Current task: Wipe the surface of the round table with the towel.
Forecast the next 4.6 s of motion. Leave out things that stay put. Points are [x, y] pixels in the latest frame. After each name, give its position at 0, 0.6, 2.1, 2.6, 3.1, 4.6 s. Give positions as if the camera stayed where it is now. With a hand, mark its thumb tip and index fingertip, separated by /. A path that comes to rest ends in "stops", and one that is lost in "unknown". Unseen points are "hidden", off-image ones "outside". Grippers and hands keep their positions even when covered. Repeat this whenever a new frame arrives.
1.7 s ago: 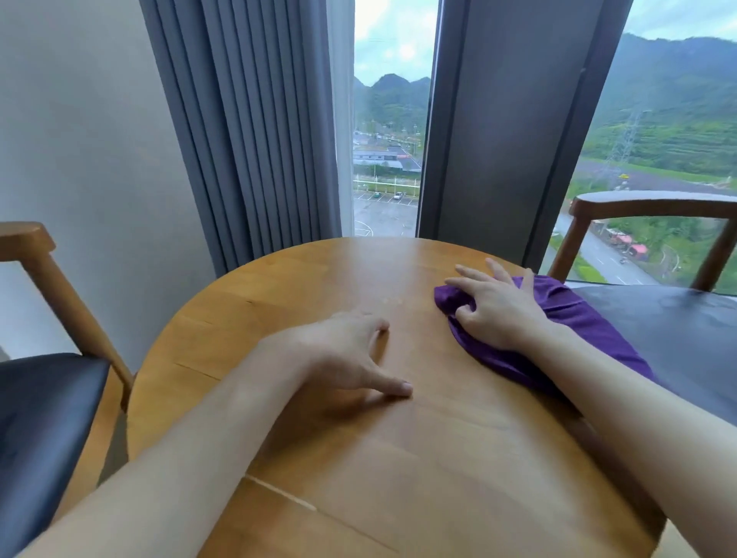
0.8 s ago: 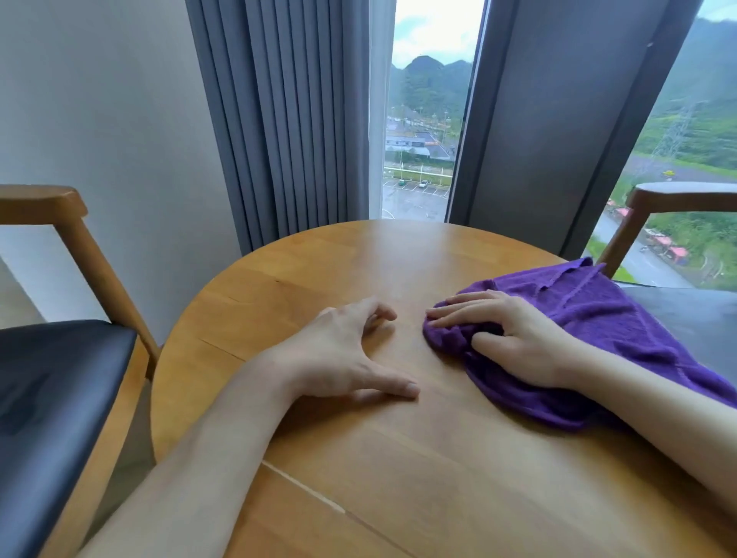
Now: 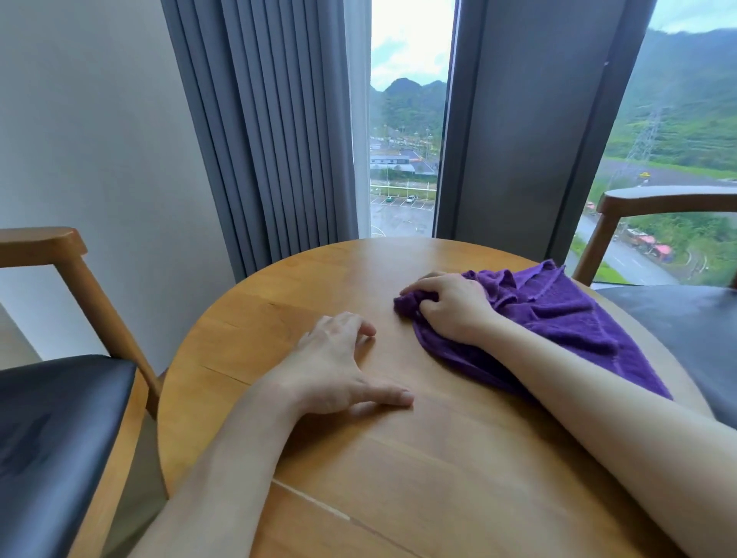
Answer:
purple towel: [536, 322] [523, 323] [429, 340] [423, 375] [325, 396] [286, 440]
left hand: [416, 399]/[383, 329] [363, 407]/[334, 344] [249, 384]/[265, 343] [396, 374]/[369, 330] [231, 357]/[223, 314] [255, 334]/[267, 307]
right hand: [429, 302]/[400, 295] [429, 314]/[401, 311] [319, 355]/[283, 353] [386, 308]/[354, 317] [326, 374]/[285, 386] [332, 346]/[303, 336]

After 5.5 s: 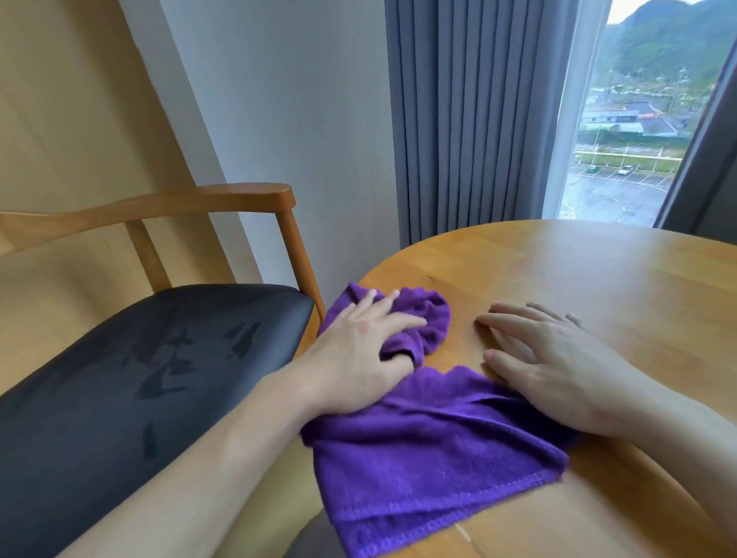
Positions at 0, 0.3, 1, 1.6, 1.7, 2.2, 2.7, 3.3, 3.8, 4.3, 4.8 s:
purple towel: [420, 426] [410, 444] [403, 396] [382, 446] [374, 462] [344, 392] [350, 446] [349, 473] [364, 460] [416, 516] [402, 476]
left hand: [413, 352]/[433, 310] [385, 341]/[392, 299] [422, 300]/[417, 281] [394, 335]/[402, 299] [385, 383]/[410, 336] [361, 379]/[398, 339] [381, 399]/[433, 363] [388, 409]/[443, 372] [381, 444]/[429, 386] [437, 551]/[498, 455] [447, 464]/[495, 412]
right hand: [483, 346]/[470, 310] [483, 344]/[464, 311] [481, 346]/[462, 313] [482, 346]/[466, 314] [484, 346]/[468, 315] [467, 375]/[434, 337] [470, 376]/[439, 336] [486, 370]/[447, 330] [489, 373]/[447, 332] [520, 369]/[456, 345] [541, 343]/[485, 324]

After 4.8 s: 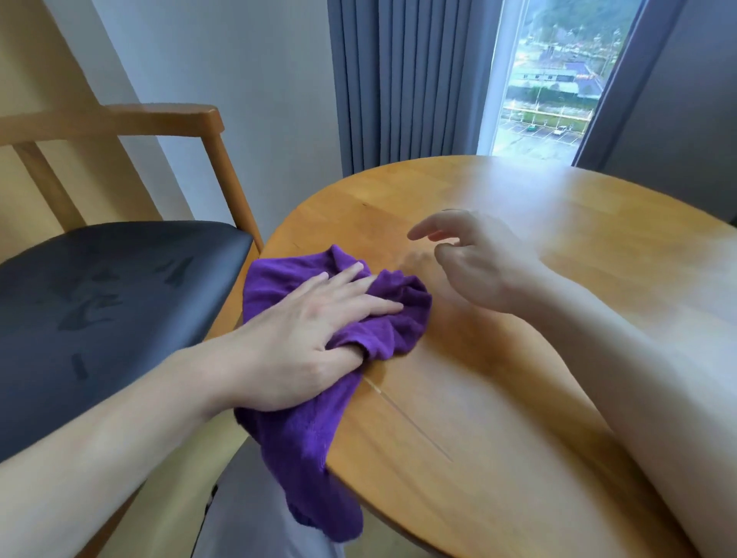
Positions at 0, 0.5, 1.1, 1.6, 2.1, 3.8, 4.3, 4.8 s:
purple towel: [328, 357] [327, 347] [334, 322] [335, 318] [369, 308] [432, 259] [447, 262] [494, 262]
left hand: [365, 343]/[408, 302] [402, 311]/[453, 283] [402, 325]/[425, 271] [425, 324]/[461, 272] [353, 323]/[371, 268] [369, 239]/[376, 227] unknown
right hand: [450, 248]/[407, 237] [491, 219]/[451, 210] [442, 248]/[417, 232] [439, 250]/[407, 239] [415, 287]/[407, 260] [466, 309]/[436, 275] [374, 292]/[393, 268] [425, 284]/[438, 276]

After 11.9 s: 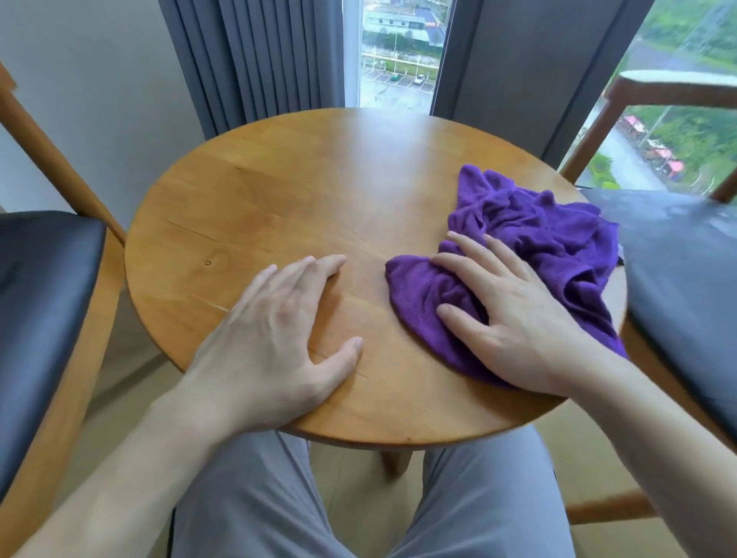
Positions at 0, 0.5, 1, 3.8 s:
purple towel: [524, 265] [497, 234] [466, 232] [320, 271]
right hand: [437, 303]/[425, 253] [412, 270]/[400, 226] [369, 256]/[355, 219] [188, 340]/[195, 268]

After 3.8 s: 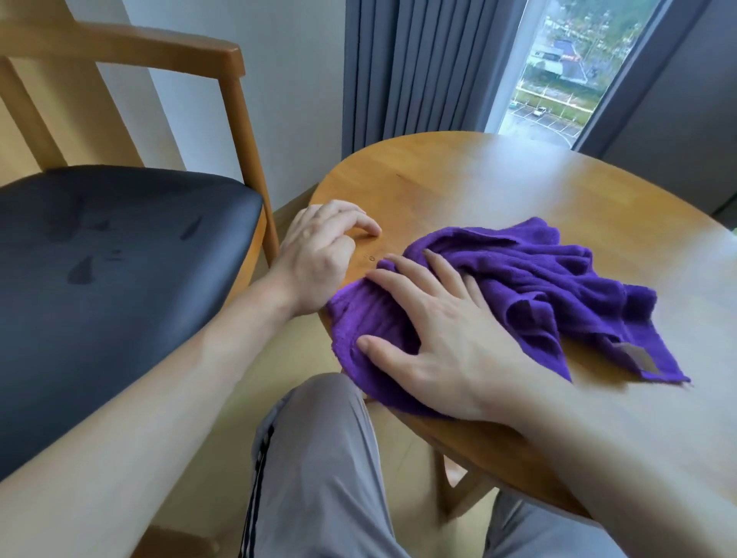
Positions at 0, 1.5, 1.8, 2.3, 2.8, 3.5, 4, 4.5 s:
purple towel: [495, 301] [476, 287] [477, 275] [455, 262] [440, 249] [454, 274] [461, 256] [465, 211]
left hand: [342, 233]/[377, 230] [399, 254]/[385, 234] [361, 245]/[360, 186] [424, 259]/[419, 210] [383, 238]/[393, 199] [414, 246]/[441, 209] [332, 186]/[338, 169] [398, 191]/[386, 150]
right hand: [361, 332]/[365, 263] [471, 224]/[455, 211] [477, 213]/[455, 210] [498, 227]/[469, 215] [476, 239]/[450, 229] [488, 240]/[471, 249] [361, 263]/[345, 211] [393, 205]/[381, 170]

